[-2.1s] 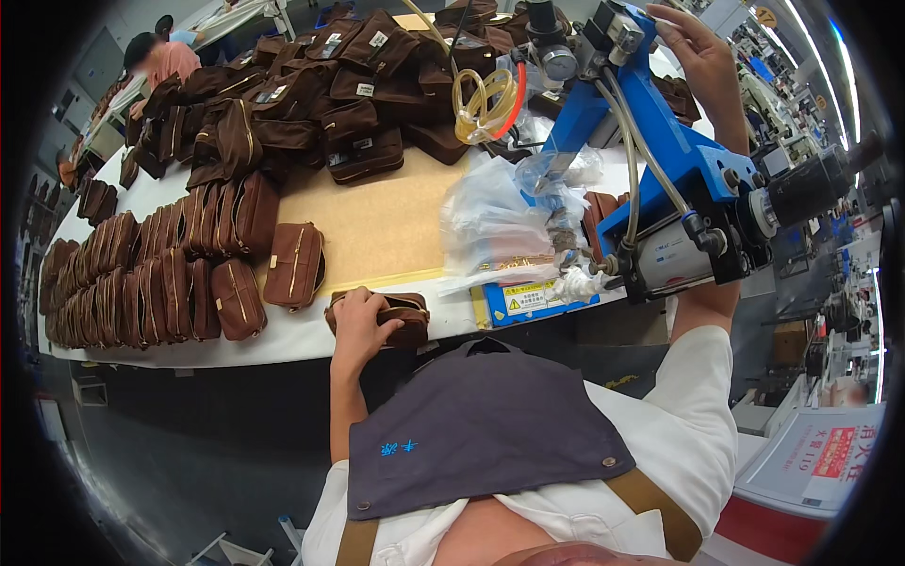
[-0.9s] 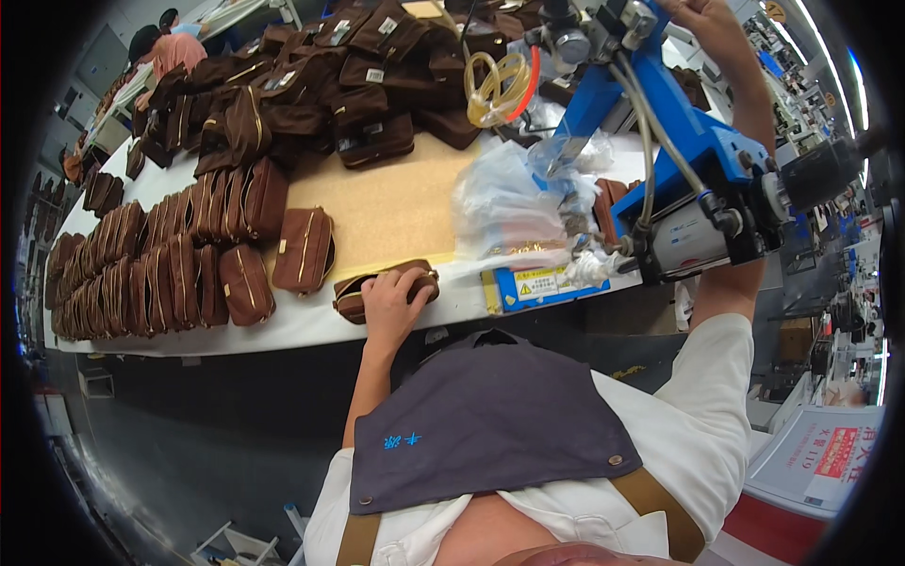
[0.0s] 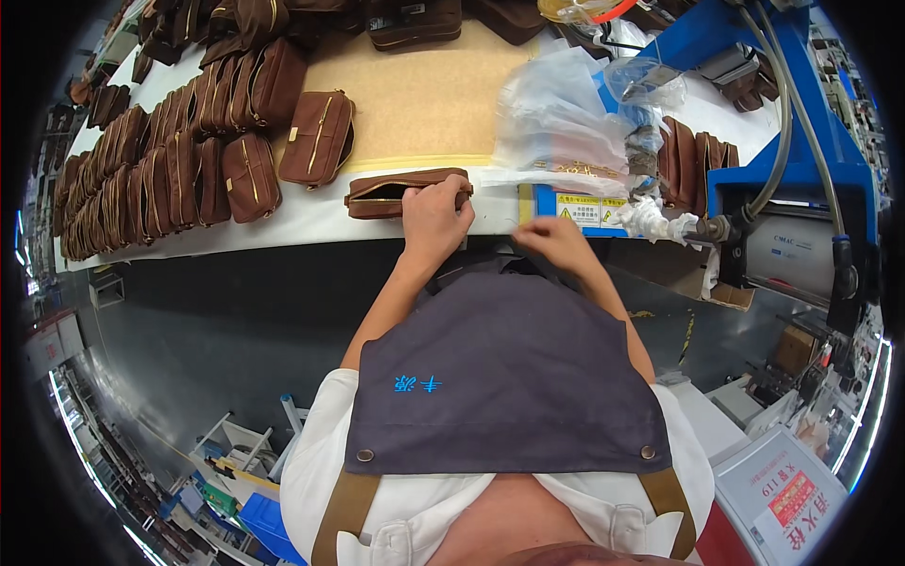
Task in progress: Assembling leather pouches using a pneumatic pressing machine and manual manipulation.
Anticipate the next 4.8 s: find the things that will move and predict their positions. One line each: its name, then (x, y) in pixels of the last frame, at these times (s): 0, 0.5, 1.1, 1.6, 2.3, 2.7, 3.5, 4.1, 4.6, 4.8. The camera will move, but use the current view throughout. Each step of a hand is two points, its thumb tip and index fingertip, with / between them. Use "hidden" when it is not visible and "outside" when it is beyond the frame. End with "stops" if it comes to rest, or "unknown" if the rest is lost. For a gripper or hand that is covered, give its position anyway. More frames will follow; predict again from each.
brown leather zip pouch: (406, 194) (401, 191) (576, 289) (630, 291) (636, 250) (635, 251) (632, 247) hidden hidden hidden
brown leather zip pouch: (317, 137) (317, 137) (317, 137) (317, 137) (317, 137) (317, 137) (317, 137) (321, 127) (376, 173) (424, 165)
left hand: (467, 203)/(465, 192) (461, 197)/(461, 186) (581, 271)/(582, 261) (642, 255)/(632, 248) (667, 207)/(659, 208) (668, 206)/(660, 207) (642, 199)/(635, 195) (332, 144)/(306, 121) (338, 170)/(335, 157) (383, 155)/(385, 142)
right hand: (522, 236)/(518, 234) (467, 181)/(476, 177) (581, 278)/(556, 220) (635, 282)/(650, 264) (664, 240)/(661, 211) (667, 239)/(662, 210) (643, 242)/(675, 224) (759, 227)/(780, 228) (636, 200)/(643, 187) (556, 169)/(557, 165)

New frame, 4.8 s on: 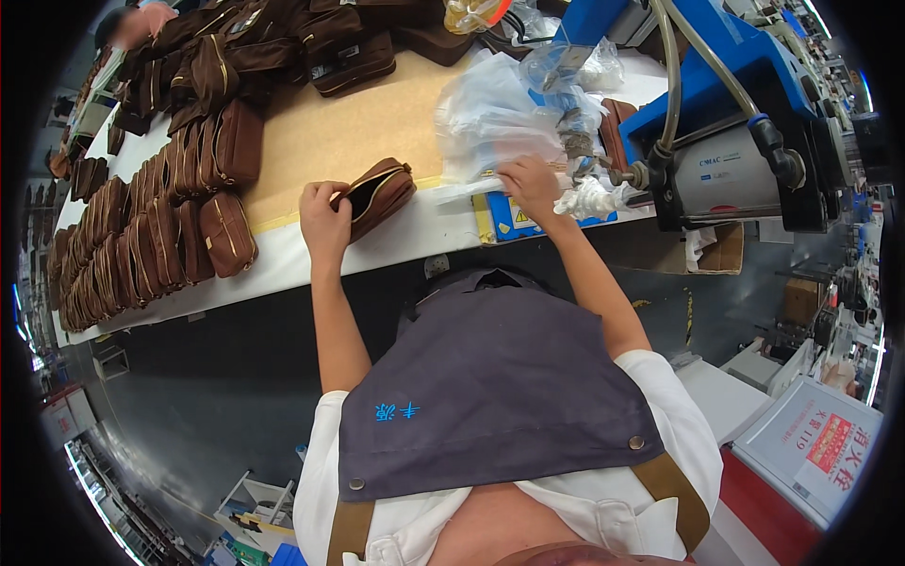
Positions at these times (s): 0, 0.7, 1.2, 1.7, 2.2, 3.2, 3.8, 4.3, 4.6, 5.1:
brown leather zip pouch: (373, 198) (366, 188) (357, 192) (360, 190) (356, 192) (358, 187) (353, 194) (358, 187) (381, 163) (374, 186)
left hand: (339, 196)/(339, 184) (381, 194)/(373, 184) (383, 224)/(364, 183) (396, 211)/(399, 190) (394, 210)/(398, 188) (394, 207)/(409, 192) (413, 205)/(407, 202) (396, 178)/(385, 175) (428, 175)/(416, 169) (437, 187)/(426, 172)
right hand: (505, 177)/(505, 172) (503, 173)/(500, 162) (674, 171)/(680, 153) unknown

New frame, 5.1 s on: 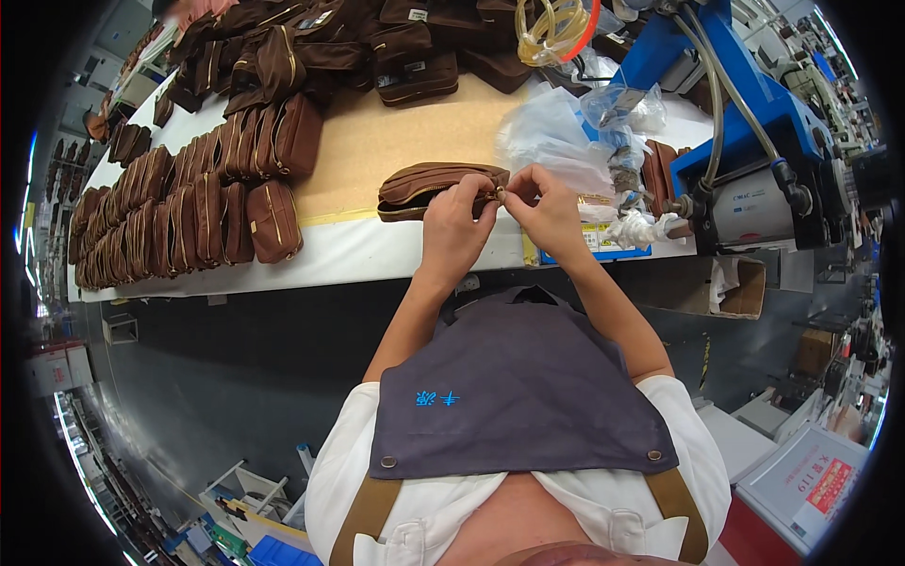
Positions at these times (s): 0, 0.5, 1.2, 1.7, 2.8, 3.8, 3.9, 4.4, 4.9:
brown leather zip pouch: (441, 191) (443, 200) (567, 315) (616, 280) (625, 262) (687, 313) (724, 303) hidden hidden
left hand: (495, 202)/(486, 186) (504, 206)/(500, 195) (592, 294)/(594, 287) (632, 244)/(623, 242) (652, 223)/(645, 226) (536, 221)/(536, 205) (479, 225)/(476, 213) (454, 228)/(451, 217) (207, 225)/(169, 226)
right hand: (506, 195)/(512, 189) (507, 202)/(517, 202) (582, 315)/(583, 286) (627, 271)/(635, 247) (648, 252)/(653, 220) (716, 301)/(728, 281) (745, 286)/(757, 275) (727, 256)/(737, 252) (680, 241)/(685, 239)

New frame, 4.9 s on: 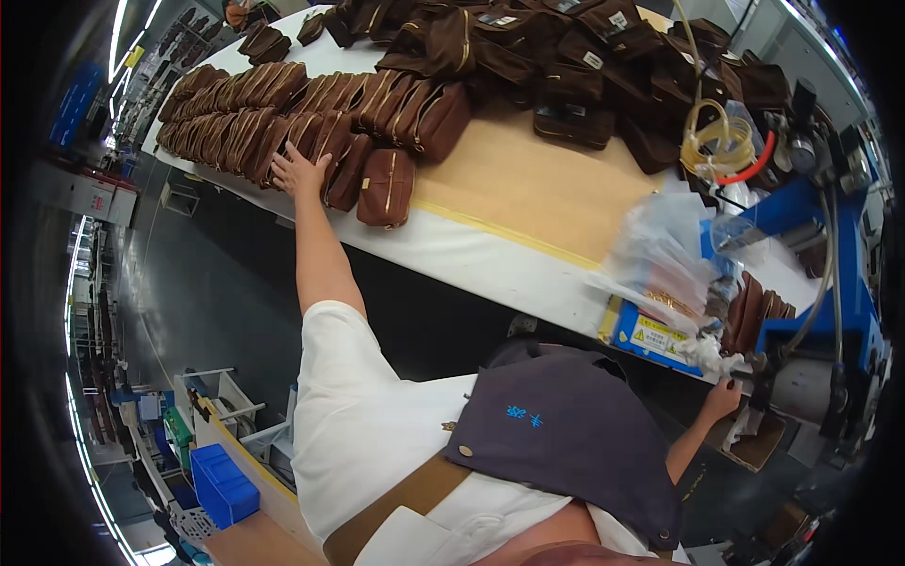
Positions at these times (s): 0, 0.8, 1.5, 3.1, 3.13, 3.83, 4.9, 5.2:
brown leather zip pouch: hidden (280, 146) (283, 138) (505, 243) (503, 244) (527, 270) (525, 276) (556, 285)
brown leather zip pouch: hidden (310, 157) (310, 149) (500, 185) (496, 186) stops
brown leather zip pouch: hidden (295, 151) (296, 143) (501, 211) (498, 214) (500, 234) stops
brown leather zip pouch: hidden (324, 163) (324, 157) (498, 157) stops
left hand: (320, 156)/(284, 138) (302, 156)/(280, 142) (292, 147)/(280, 134) (532, 265)/(536, 238) (530, 267)/(534, 237) (574, 296)/(560, 281) (574, 282)/(571, 277) (594, 299)/(593, 282)
right hand: (727, 375)/(732, 375) (704, 411)/(706, 408) (689, 342)/(702, 336) (832, 284)/(830, 275) (842, 278)/(840, 269) unknown

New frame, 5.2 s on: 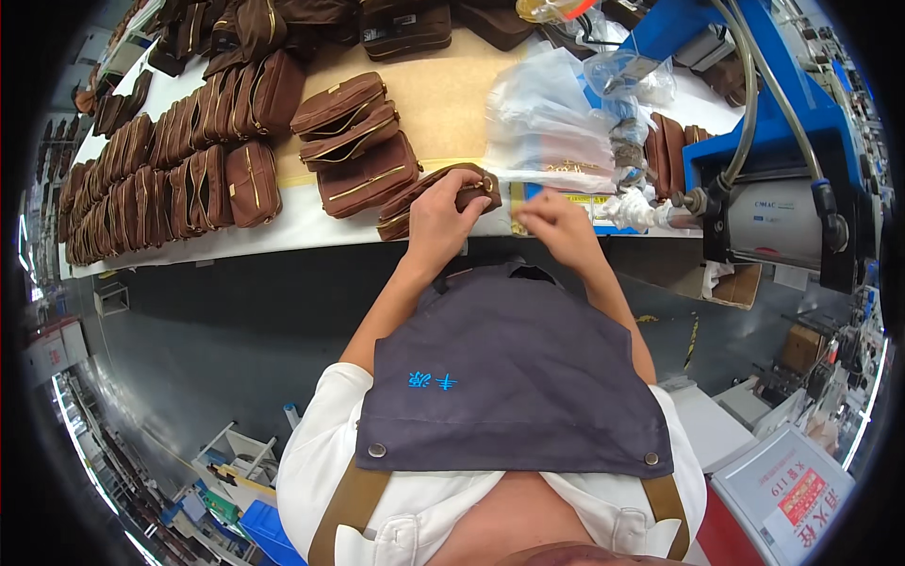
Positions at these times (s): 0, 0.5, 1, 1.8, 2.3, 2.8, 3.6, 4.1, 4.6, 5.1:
brown leather zip pouch: (436, 201) (432, 206) (534, 239) (631, 248) (623, 244) (624, 242) (650, 281) (781, 236) (758, 216) (754, 217)
left hand: (484, 198)/(475, 181) (489, 211)/(482, 192) (560, 258)/(563, 247) (647, 204)/(639, 205) (652, 201)/(643, 202) (654, 200)/(644, 202) (525, 155)/(527, 139) (369, 205)/(359, 183) (357, 208)/(351, 184) (353, 207)/(351, 187)
right hand: (523, 221)/(517, 214) (495, 194)/(495, 187) (565, 273)/(565, 216) (642, 238)/(649, 212) (647, 235)/(652, 210) (646, 233)/(652, 204) (689, 279)/(701, 259) (778, 247)/(796, 248) (749, 240)/(766, 235) (749, 228)/(756, 227)

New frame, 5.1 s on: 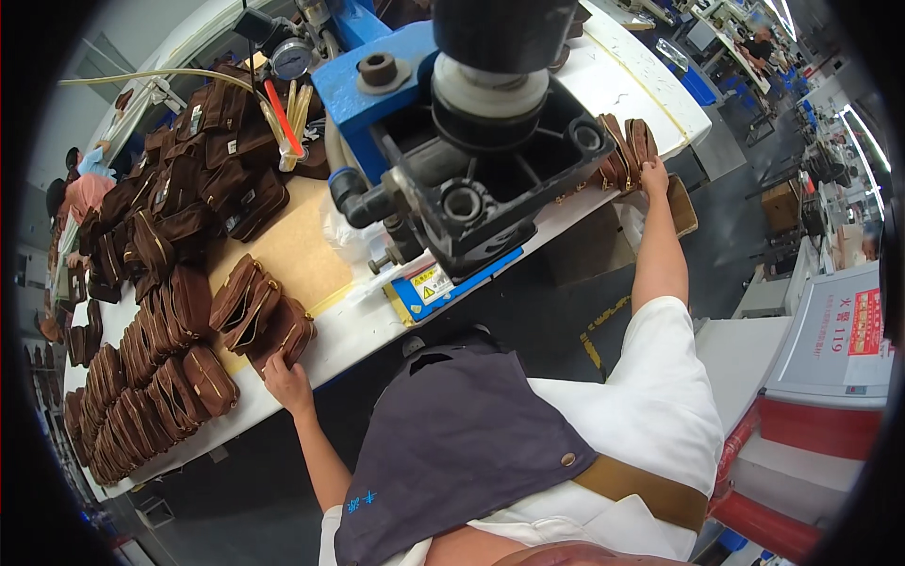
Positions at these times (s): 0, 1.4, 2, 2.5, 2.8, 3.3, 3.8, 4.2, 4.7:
brown leather zip pouch: (253, 313) (322, 322) (322, 331) (329, 326) (319, 331) (325, 330) (321, 327) (315, 326) (328, 329)
left hand: (290, 367)/(279, 352) (300, 312)/(297, 303) (350, 329)/(328, 319) (361, 332)/(345, 321) (321, 349)/(310, 352) (351, 339)/(301, 328) (371, 344)/(364, 323) (355, 319)/(358, 311) (376, 319)/(369, 309)
right hand: (643, 162)/(650, 156) (502, 215)/(503, 214) (425, 234)/(428, 229) (463, 141)/(460, 133) outside outside outside outside outside

